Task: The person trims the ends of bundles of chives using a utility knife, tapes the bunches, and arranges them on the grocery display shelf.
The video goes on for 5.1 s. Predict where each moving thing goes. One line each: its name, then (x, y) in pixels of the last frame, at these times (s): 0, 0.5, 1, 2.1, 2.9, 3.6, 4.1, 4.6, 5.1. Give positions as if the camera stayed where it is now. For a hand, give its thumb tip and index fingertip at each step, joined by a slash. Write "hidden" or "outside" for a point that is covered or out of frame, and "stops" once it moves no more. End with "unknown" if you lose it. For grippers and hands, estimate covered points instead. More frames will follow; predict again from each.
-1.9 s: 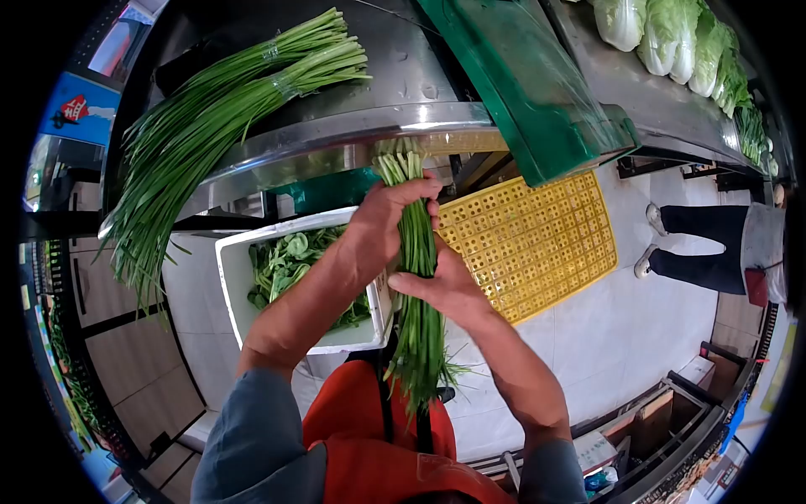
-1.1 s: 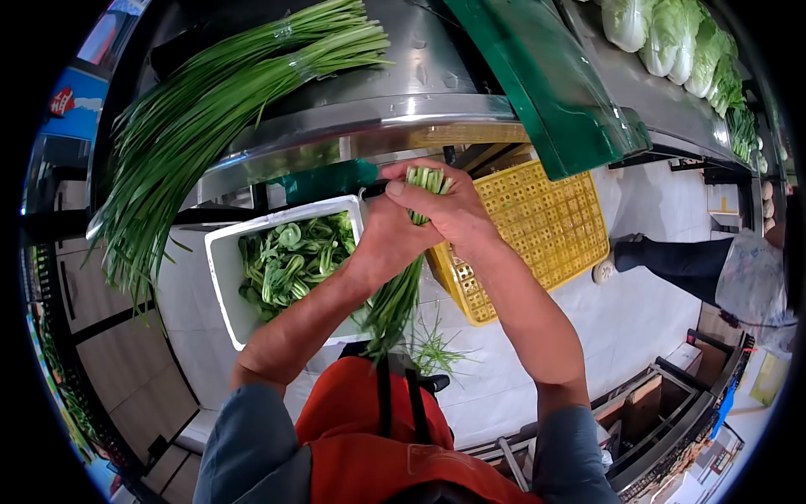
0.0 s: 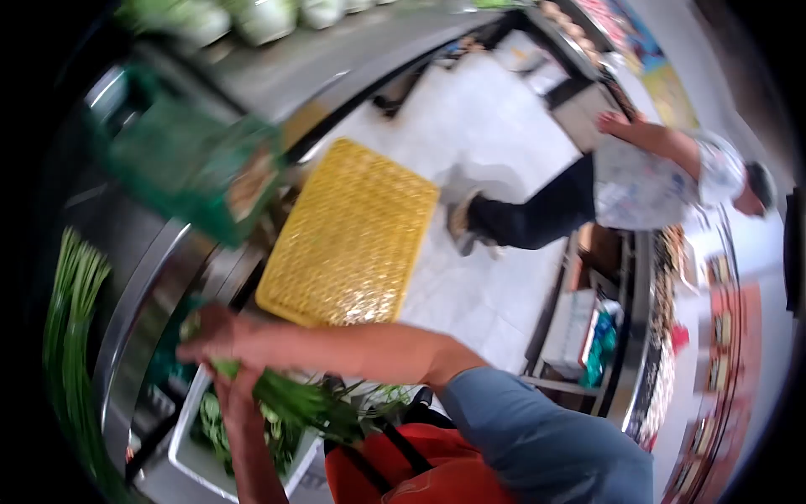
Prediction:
bunch of green chives: (280, 393) (404, 403) (570, 437) (181, 478) (386, 476) (381, 480) (376, 485) (301, 432) (334, 468)
strip of clear tape: hidden hidden hidden (254, 184) (367, 262) (332, 278) (310, 256) (351, 293) (427, 353)
left hand: (250, 366)/(217, 339) (422, 388)/(393, 350) (567, 442)/(562, 394) (181, 423)/(178, 434) (456, 352)/(448, 329) (460, 373)/(458, 340) (503, 364)/(480, 362) (405, 329)/(380, 325) (358, 386)/(351, 386)
right hand: (184, 348)/(192, 339) (419, 434)/(431, 406) (557, 471)/(569, 455) (273, 193)/(268, 166) (374, 209)/(358, 200) (345, 270)/(336, 260) (238, 211)/(246, 218) (256, 261)/(263, 255) (341, 361)/(338, 365)

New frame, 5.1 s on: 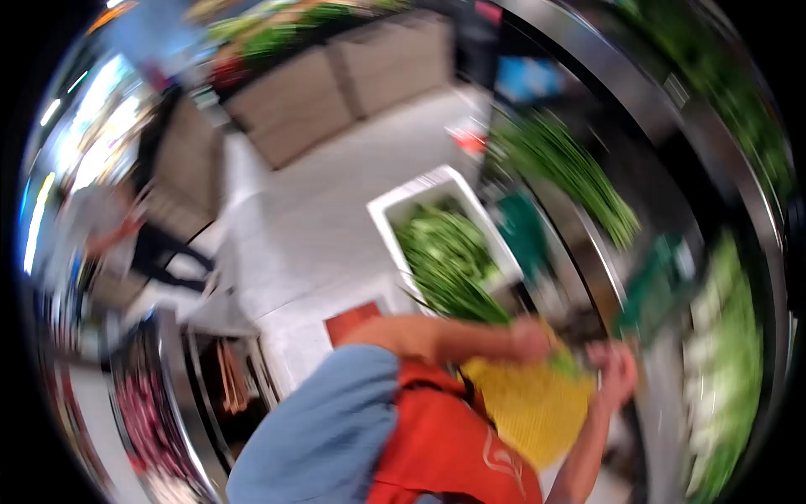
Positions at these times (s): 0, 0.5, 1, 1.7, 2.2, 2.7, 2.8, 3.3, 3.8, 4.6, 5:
bunch of green chives: (485, 311) (585, 357) (608, 426) (578, 407) (568, 385) (603, 382) (601, 380) (587, 368) (564, 376) (517, 286) (472, 312)
strip of clear tape: (602, 372) (600, 385) (602, 440) (581, 398) (606, 387) (618, 377) (617, 372) (595, 365) (574, 378) hidden hidden
left hand: (532, 354)/(531, 351) (608, 392)/(605, 379) (642, 403)/(592, 445) (582, 434)/(580, 418) (578, 406)/(577, 391) (622, 383)/(602, 400) (619, 375)/(595, 395) (607, 386)/(591, 385) (539, 384)/(566, 353) (533, 309)/(525, 295) (485, 334)/(482, 306)
right hand: (611, 350)/(607, 349) (587, 423)/(591, 420) (606, 437)/(610, 434) (605, 398)/(580, 402) (617, 382)/(613, 382) (607, 406)/(610, 401) (611, 405)/(616, 394) (604, 393)/(602, 378) (591, 385)/(576, 357) (472, 423)/(472, 415) (502, 471)/(490, 468)

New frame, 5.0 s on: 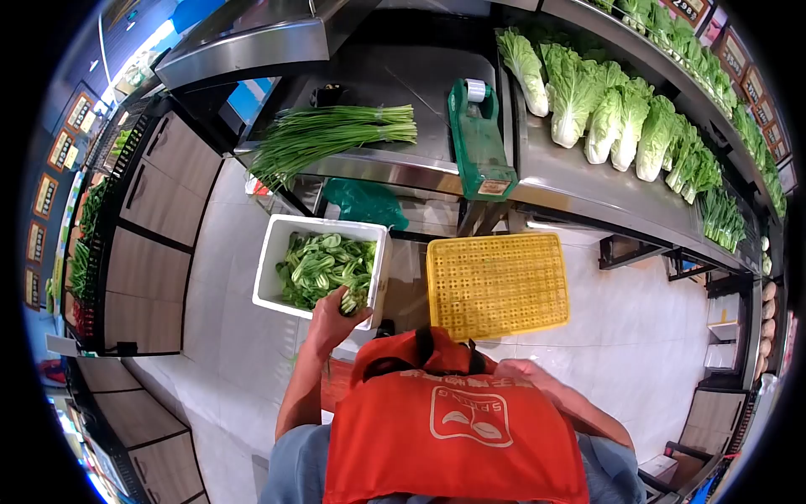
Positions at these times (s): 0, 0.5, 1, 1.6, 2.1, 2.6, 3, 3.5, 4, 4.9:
bunch of green chives: (346, 306) (353, 311) (344, 292) (317, 250) (319, 243) (329, 234) (358, 261) (328, 255) (328, 241) (311, 230)
pair of taped chive bunches: (330, 131) (330, 131) (326, 135) (332, 139) (343, 119) (360, 121) (363, 133) (373, 156) (386, 160) (418, 73)
left hand: (370, 309)/(350, 294) (383, 312)/(365, 295) (379, 288)/(368, 275) (349, 248)/(341, 237) (350, 242)/(343, 234) (354, 239)/(348, 224) (384, 265)/(370, 253) (351, 240)/(337, 230) (351, 229)/(338, 223) (329, 227)/(322, 225)
right hand: (502, 376)/(492, 382) (504, 337)/(497, 337) (385, 137)/(378, 109) (374, 131)/(365, 103) (366, 111)/(371, 95) (355, 98)/(359, 118) (358, 100)/(359, 122) (370, 126)/(369, 156) (386, 138)/(381, 173) (408, 102)/(431, 91)

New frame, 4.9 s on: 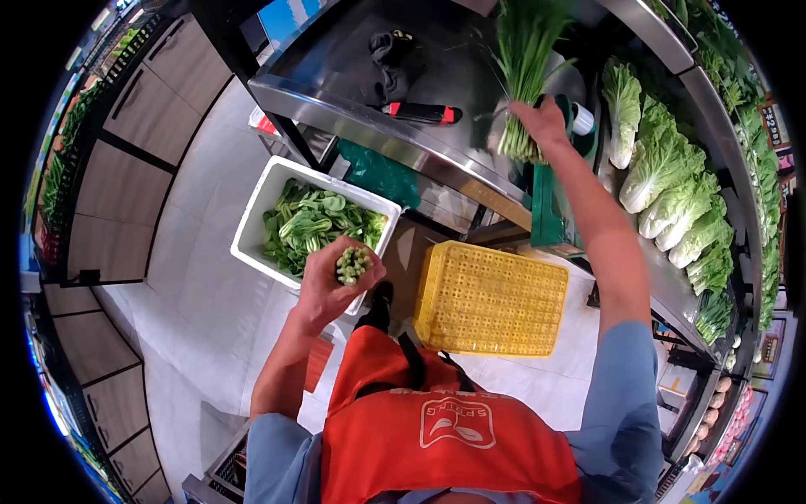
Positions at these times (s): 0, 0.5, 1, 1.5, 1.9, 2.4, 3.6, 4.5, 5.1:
bunch of green chives: (351, 267) (363, 229) (377, 231) (453, 322) (448, 336) (429, 326) (524, 333) (406, 341) (397, 335)
pair of taped chive bunches: (526, 69) (496, 101) (496, 101) (496, 101) (496, 101) (496, 101) (496, 101) hidden hidden
red and black utility knife: (419, 112) (405, 110) (461, 220) (510, 335) (494, 344) (467, 332) (551, 346) (451, 353) (436, 348)
left hand: (380, 271)/(370, 262) (390, 232)/(377, 224) (397, 236)/(391, 232) (468, 328)/(460, 322) (472, 334)/(462, 329) (448, 323)/(439, 321) (544, 329)/(538, 326) (429, 340)/(424, 335) (423, 340)/(422, 331)
right hand: (513, 106)/(538, 101) (427, 120)/(422, 101) (484, 214)/(459, 221) (527, 336)/(505, 336) (508, 344)/(488, 345) (477, 337)/(468, 338) (554, 358)/(552, 345) (454, 360)/(455, 356) (438, 355)/(440, 351)

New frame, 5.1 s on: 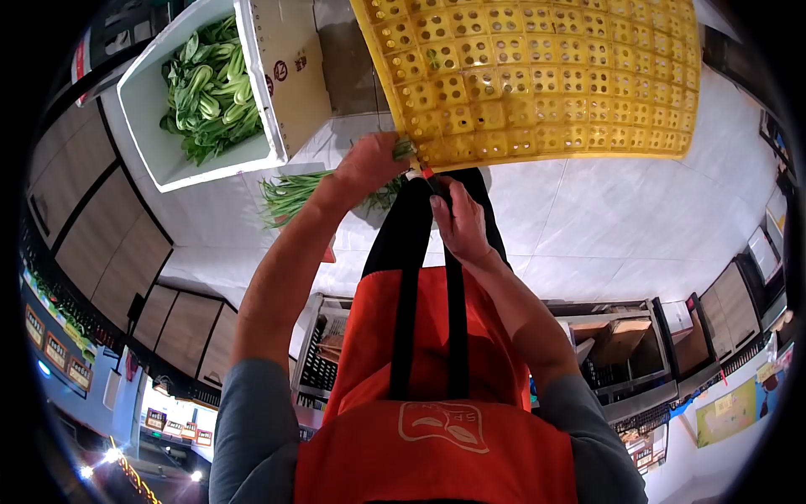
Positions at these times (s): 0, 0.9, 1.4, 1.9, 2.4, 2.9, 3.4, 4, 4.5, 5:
bunch of green chives: (340, 179) (342, 177) (339, 192) (339, 173) (339, 169) (345, 176) (358, 169) (255, 292) (263, 444) (379, 479)
red and black utility knife: (429, 178) (428, 174) (436, 191) (424, 176) (421, 165) (421, 169) (440, 197) (317, 297) (205, 468) (315, 494)
left hand: (403, 162)/(398, 142) (402, 162)/(398, 145) (410, 174)/(403, 167) (403, 158)/(398, 141) (403, 151)/(399, 134) (410, 161)/(402, 149) (401, 156)/(390, 157) (279, 298)/(282, 281) (263, 465)/(250, 443) (355, 487)/(347, 472)
right hand: (433, 198)/(440, 182) (430, 196)/(440, 176) (444, 204)/(452, 179) (421, 193)/(436, 189) (421, 183)/(438, 180) (419, 189)/(438, 187) (438, 214)/(452, 210) (311, 336)/(324, 294) (237, 489)/(221, 459) (337, 503)/(325, 493)

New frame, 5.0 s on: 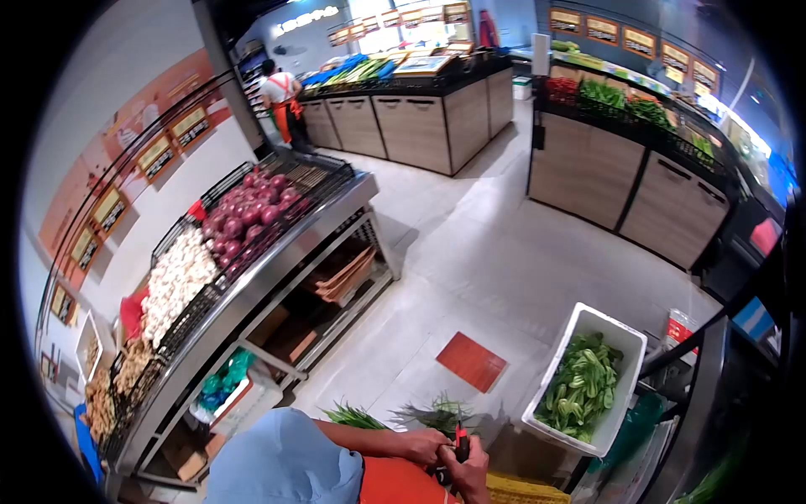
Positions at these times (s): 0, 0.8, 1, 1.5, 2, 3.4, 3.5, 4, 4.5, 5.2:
bunch of green chives: (388, 432) (318, 389) (303, 389) (315, 403) (338, 413) (339, 405) (338, 402) (344, 399) (345, 407) (342, 412)
red and black utility knife: (461, 441) (364, 374) (346, 362) (396, 369) (430, 380) (432, 380) (435, 380) (433, 381) (435, 389) (434, 391)
left hand: (440, 461)/(448, 456) (361, 407)/(380, 396) (344, 398)/(359, 391) (378, 411)/(378, 397) (408, 415)/(405, 403) (405, 401)/(406, 401) (404, 406)/(405, 404) (405, 406)/(405, 402) (409, 418)/(409, 405) (405, 423)/(405, 412)
right hand: (442, 448)/(458, 448) (345, 387)/(367, 385) (331, 375)/(348, 374) (385, 386)/(394, 389) (423, 395)/(430, 397) (422, 392)/(432, 388) (426, 394)/(434, 392) (422, 393)/(432, 389) (426, 400)/(433, 396) (424, 404)/(434, 401)

